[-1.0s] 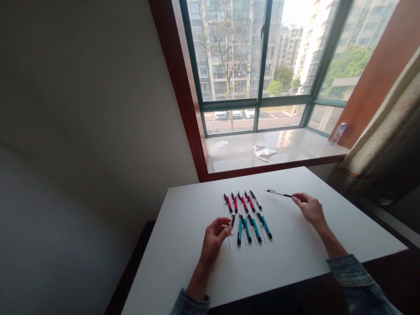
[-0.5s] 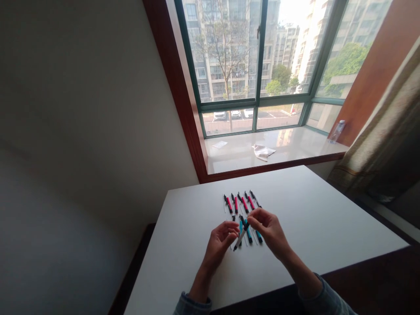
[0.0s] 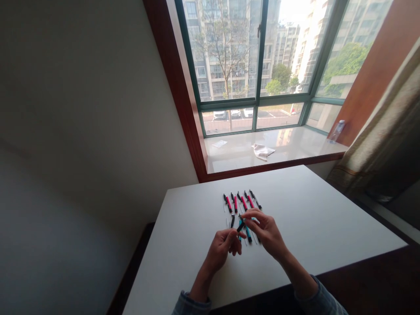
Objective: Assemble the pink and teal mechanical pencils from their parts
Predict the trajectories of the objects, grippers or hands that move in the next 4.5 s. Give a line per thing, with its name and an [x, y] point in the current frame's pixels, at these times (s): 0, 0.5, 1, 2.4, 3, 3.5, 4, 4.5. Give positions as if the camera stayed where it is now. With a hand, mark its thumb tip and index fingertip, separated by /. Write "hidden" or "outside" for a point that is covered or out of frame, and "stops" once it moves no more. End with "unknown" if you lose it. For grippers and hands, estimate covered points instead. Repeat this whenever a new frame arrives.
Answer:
black pencil grip section: [240, 227] [239, 226] [239, 227] [236, 221] [234, 222] stops
left hand: [237, 230]/[246, 238] [235, 229]/[245, 239] [236, 228]/[246, 240] [234, 227]/[238, 235] [235, 230]/[238, 244] [231, 226]/[236, 237] [231, 227]/[237, 235] [230, 227]/[236, 233]
right hand: [245, 221]/[242, 218] [244, 220]/[241, 210] [243, 221]/[240, 210] [247, 225]/[253, 227] [233, 226]/[243, 233] [234, 224]/[230, 209] stops

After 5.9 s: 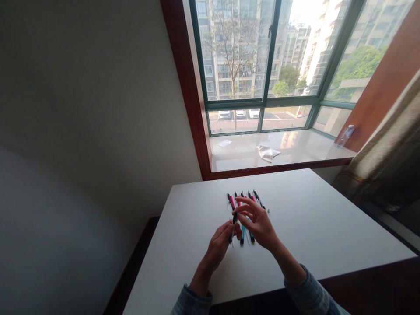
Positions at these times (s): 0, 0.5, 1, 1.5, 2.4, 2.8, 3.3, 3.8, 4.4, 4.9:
clear pencil barrel: [233, 229] [233, 226] [234, 223] [234, 220] [236, 221] [236, 221] [236, 221] [231, 223] [224, 226] [221, 224]
black pencil grip section: [235, 218] [235, 220] [236, 217] [237, 203] [280, 216] [275, 213] stops
right hand: [237, 215]/[235, 200] [234, 219]/[233, 201] [234, 219]/[234, 201] [239, 203]/[239, 187] [281, 223]/[274, 206] [278, 220]/[271, 199] [273, 212]/[271, 200] [237, 220]/[236, 221] [239, 232]/[240, 231] [242, 246]/[242, 245]

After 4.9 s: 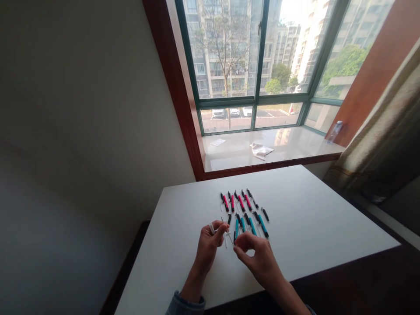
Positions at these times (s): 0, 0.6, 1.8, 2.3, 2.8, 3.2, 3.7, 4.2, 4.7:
clear pencil barrel: [212, 228] [205, 226] [213, 225] [218, 227] [226, 232] [223, 233] [223, 232] [223, 230] [226, 226]
thin inner lead tube: [227, 232] [252, 233] [270, 230] [269, 229] [269, 228] [269, 228] [269, 228] hidden hidden
left hand: [226, 224]/[228, 231] [217, 218]/[220, 220] [225, 220]/[227, 223] [229, 222]/[233, 226] [237, 230]/[240, 241] [233, 227]/[240, 236] [235, 227]/[240, 234] [236, 227]/[239, 233] [225, 220]/[238, 223]
right hand: [234, 250]/[234, 249] [258, 243]/[257, 241] [270, 232]/[268, 231] [265, 231]/[261, 228] [234, 236]/[231, 232] [263, 215]/[259, 208] [270, 221]/[274, 227] [270, 229]/[273, 238] [246, 237]/[248, 234]

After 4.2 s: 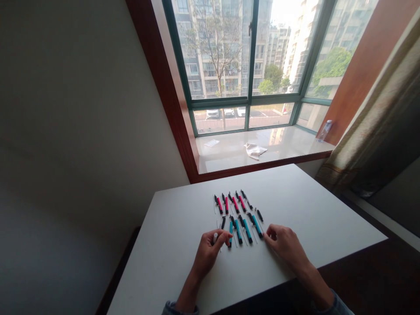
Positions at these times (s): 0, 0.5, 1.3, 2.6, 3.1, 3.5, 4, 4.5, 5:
clear pencil barrel: [215, 237] [218, 233] [232, 228] [265, 222] stops
black pencil top with clip: hidden [224, 242] hidden hidden hidden hidden hidden [269, 232] [270, 233]
left hand: [229, 233]/[233, 238] [217, 225]/[231, 228] [226, 229]/[224, 223] [230, 232]/[229, 229] [233, 234]/[234, 233] [238, 240]/[240, 242] [229, 231]/[233, 224] [228, 229]/[231, 229] [224, 227]/[228, 231]
right hand: [264, 232]/[268, 240] [239, 243]/[242, 239] [241, 225]/[241, 221] [270, 232]/[268, 232] [265, 230]/[264, 230] [237, 239]/[236, 240] [253, 223]/[251, 224] [264, 223]/[259, 224] [265, 218]/[262, 219]

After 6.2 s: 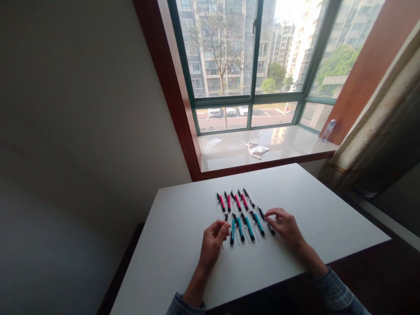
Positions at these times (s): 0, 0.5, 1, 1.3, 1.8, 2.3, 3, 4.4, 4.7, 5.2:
small black pencil end piece: [219, 197] [219, 197] [219, 197] [219, 197] [219, 197] [219, 197] [219, 197] [201, 193] [203, 193] [214, 197]
left hand: [229, 224]/[231, 229] [230, 224]/[232, 229] [229, 224]/[231, 229] [211, 214]/[206, 235] [195, 186]/[198, 194] [199, 190]/[203, 193] [200, 189]/[204, 194] [200, 191]/[199, 191] [201, 192]/[201, 191] [214, 194]/[216, 192]
right hand: [266, 218]/[265, 217] [264, 219]/[263, 219] [266, 217]/[267, 217] [278, 209]/[292, 224] [235, 190]/[232, 192] [219, 200]/[209, 187] [217, 201]/[209, 190] [211, 193]/[211, 194] [212, 188]/[210, 190] [218, 191]/[217, 192]

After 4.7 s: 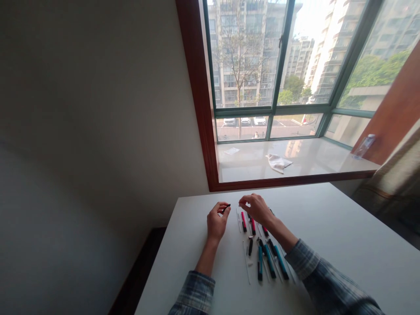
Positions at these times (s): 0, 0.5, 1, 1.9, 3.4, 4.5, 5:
small black pencil end piece: [226, 207] [240, 213] [240, 213] [242, 215] [242, 217] [240, 213] [229, 206]
left hand: [230, 207]/[229, 206] [246, 212]/[248, 210] [248, 212]/[249, 210] [249, 215]/[250, 211] [251, 217]/[251, 214] [251, 216]/[247, 212] [228, 204]/[228, 204]
right hand: [241, 204]/[239, 206] [251, 210]/[248, 210] [251, 210]/[249, 210] [252, 211]/[248, 210] [252, 213]/[250, 215] [252, 212]/[253, 226] [248, 216]/[252, 222]

